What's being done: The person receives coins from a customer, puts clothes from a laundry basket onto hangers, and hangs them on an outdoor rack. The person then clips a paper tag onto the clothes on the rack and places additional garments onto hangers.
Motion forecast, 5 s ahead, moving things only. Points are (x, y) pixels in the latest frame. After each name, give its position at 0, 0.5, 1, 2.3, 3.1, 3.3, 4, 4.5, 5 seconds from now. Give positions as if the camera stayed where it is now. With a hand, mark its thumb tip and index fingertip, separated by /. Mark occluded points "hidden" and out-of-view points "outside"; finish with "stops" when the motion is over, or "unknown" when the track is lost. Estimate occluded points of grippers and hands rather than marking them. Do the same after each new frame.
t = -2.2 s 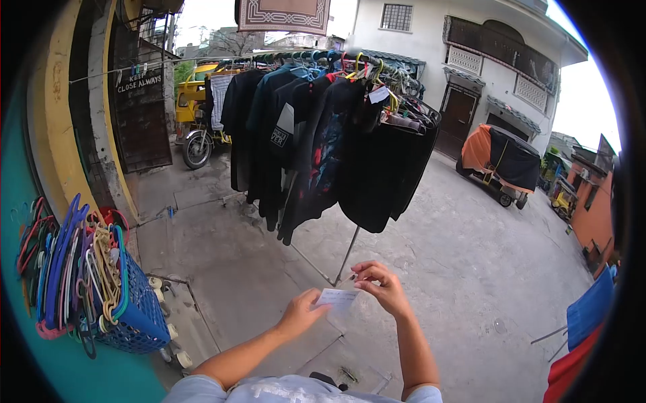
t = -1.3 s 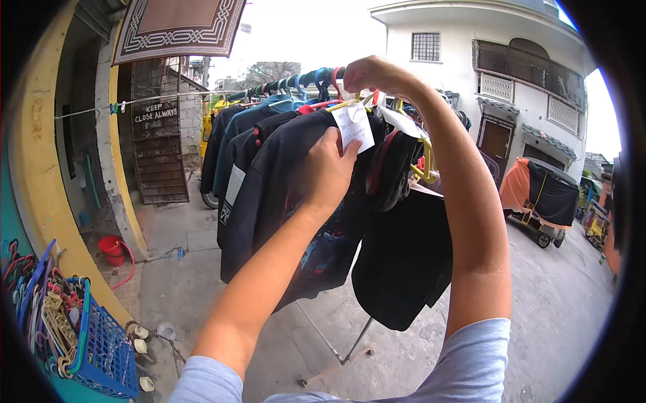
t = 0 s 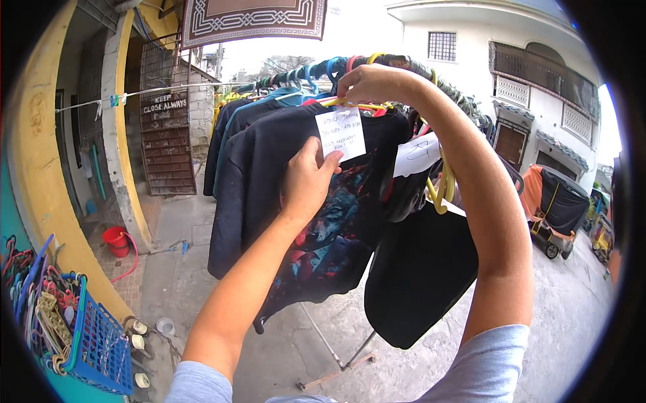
white handwritten paper tag: (341, 134) (301, 146) hidden hidden hidden hidden hidden hidden hidden
left hand: (339, 153)/(332, 152) (314, 249)/(314, 247) unknown
right hand: (352, 100)/(344, 105) outside unknown

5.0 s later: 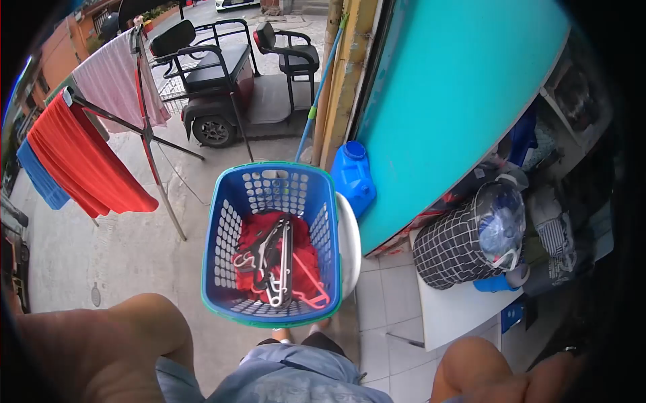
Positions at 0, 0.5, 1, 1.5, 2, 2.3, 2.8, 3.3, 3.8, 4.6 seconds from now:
red BENCH T-shirt: (264, 282) (264, 282) (264, 282) (264, 282) (264, 282) (264, 282) (264, 282) (266, 267) (265, 265) (292, 250)
black plastic hanger: (264, 250) (264, 250) (264, 250) (264, 250) (264, 250) (264, 250) (280, 241) (311, 242) (312, 227) (417, 192)
pink plastic hanger: (307, 282) (307, 282) (307, 282) (307, 282) (308, 284) (303, 271) (259, 261) (298, 253) (295, 269) (295, 269)
bunch of grey and white hangers: (276, 260) (276, 260) (276, 260) (276, 260) (276, 260) (275, 251) (288, 252) (311, 245) (317, 275) (317, 275)

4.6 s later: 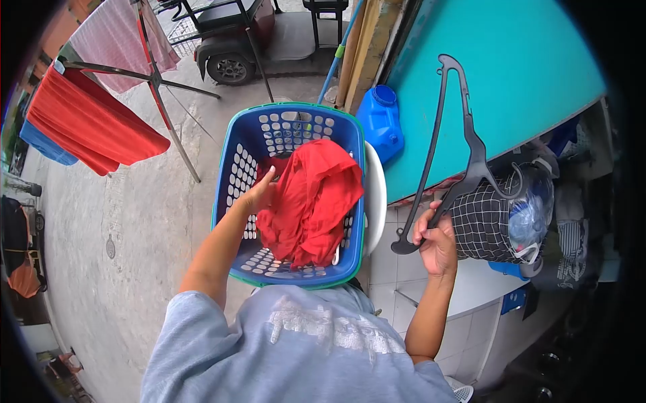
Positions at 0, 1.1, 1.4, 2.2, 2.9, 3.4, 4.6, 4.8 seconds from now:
red BENCH T-shirt: (311, 201) (406, 173) (375, 156) (353, 213) (365, 214) (468, 233) (443, 187) (464, 210)
black plastic hanger: (459, 161) (553, 88) (588, 112) (424, 162) (471, 167) (595, 186) (496, 211) (507, 215)
left hand: (276, 164)/(286, 182) (306, 215)/(305, 193) (269, 135)/(275, 125) (301, 225)/(308, 215) (410, 181)/(416, 165) (495, 202)/(523, 194) (489, 201)/(510, 197) (505, 205)/(526, 206)
right hand: (427, 229)/(432, 202) (488, 139)/(516, 143) (543, 149)/(555, 159) (415, 224)/(424, 220) (400, 213)/(413, 219) (547, 230)/(553, 237) (500, 247)/(502, 245) (510, 243)/(514, 239)

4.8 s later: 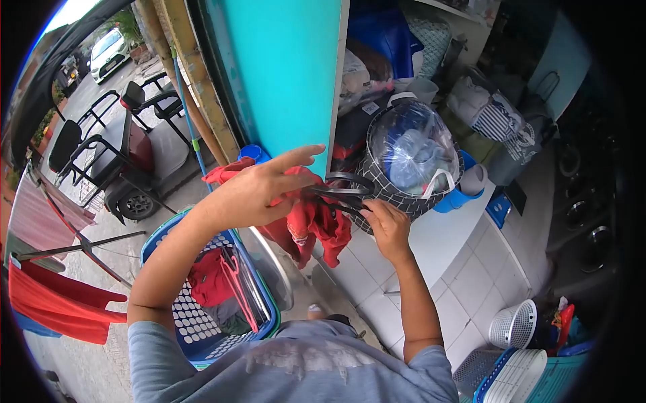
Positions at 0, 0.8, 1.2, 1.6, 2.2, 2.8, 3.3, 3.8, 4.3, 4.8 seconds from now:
red BENCH T-shirt: (308, 217) (296, 227) (316, 233) (334, 242) (345, 242) (404, 206) (386, 173) stops
black plastic hanger: (333, 193) (350, 165) (304, 186) (333, 176) (369, 180) (466, 102) (431, 114) hidden hidden hidden
left hand: (286, 202)/(313, 182) (278, 184)/(269, 175) (243, 201)/(237, 195) (268, 193)/(261, 184) (264, 176)/(258, 167) (255, 133)/(252, 112) (190, 237)/(192, 227) (171, 278)/(171, 273) (205, 293)/(199, 291) (196, 275)/(194, 275)
right hand: (363, 211)/(366, 203) (352, 249)/(361, 237) (405, 209)/(414, 215) (410, 202)/(416, 181) (439, 219)/(441, 212) (514, 180)/(509, 178) (459, 135)/(463, 137) (355, 121)/(330, 112) (92, 332)/(87, 339) (238, 292)/(247, 281)

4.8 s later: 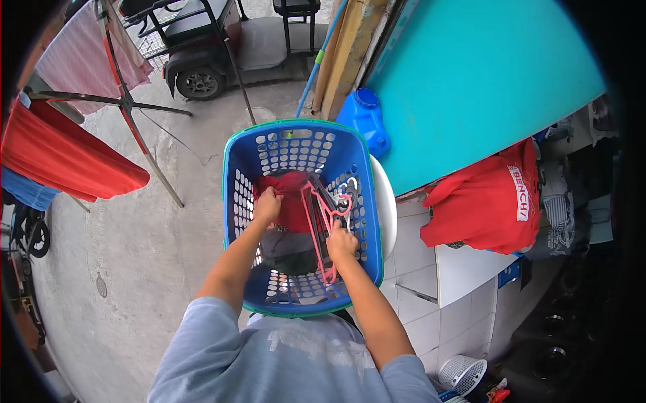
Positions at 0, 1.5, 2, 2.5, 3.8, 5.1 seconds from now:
dark red FUBU T-shirt: (288, 201) hidden hidden (374, 123) (557, 232) (447, 257)
pink plastic hanger: (323, 227) hidden hidden (450, 90) hidden (501, 275)

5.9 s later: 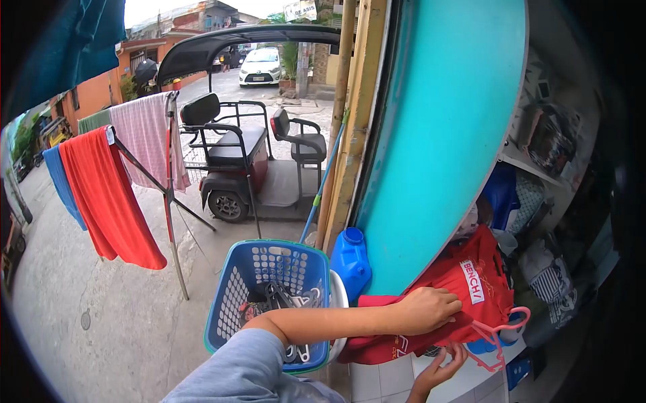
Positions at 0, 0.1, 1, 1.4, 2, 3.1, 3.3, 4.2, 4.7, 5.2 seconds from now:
dark red FUBU T-shirt: (389, 338) (388, 339) (386, 331) (395, 324) (403, 325) (470, 285) (455, 296) (447, 301) stops
pink plastic hanger: (485, 338) (486, 337) (440, 304) (428, 290) (454, 289) (538, 251) (509, 270) hidden hidden hidden
bunch of grey and white hangers: (291, 302) (291, 302) (291, 302) (291, 302) (291, 302) (291, 302) (291, 302) (277, 303) (281, 288) (292, 300)
dark grey printed T-shirt: (258, 304) (258, 304) (258, 304) (258, 304) (258, 304) (258, 304) (258, 304) (248, 303) (236, 261) (236, 228)
left hand: (449, 321)/(448, 310) (453, 320)/(451, 311) (387, 290)/(380, 279) (374, 285)/(372, 274) (408, 272)/(405, 264) (275, 285)/(278, 280) (260, 294)/(262, 290) (271, 335)/(271, 329) (254, 279)/(250, 276) (229, 198)/(235, 202)
right hand: (449, 352)/(458, 347) (438, 343)/(450, 339) (444, 348)/(449, 345) (479, 330)/(479, 328) (482, 323)/(490, 314) (541, 277)/(548, 275) (505, 285)/(515, 277) (289, 326)/(307, 321) (303, 310)/(314, 298) (309, 313)/(314, 309)

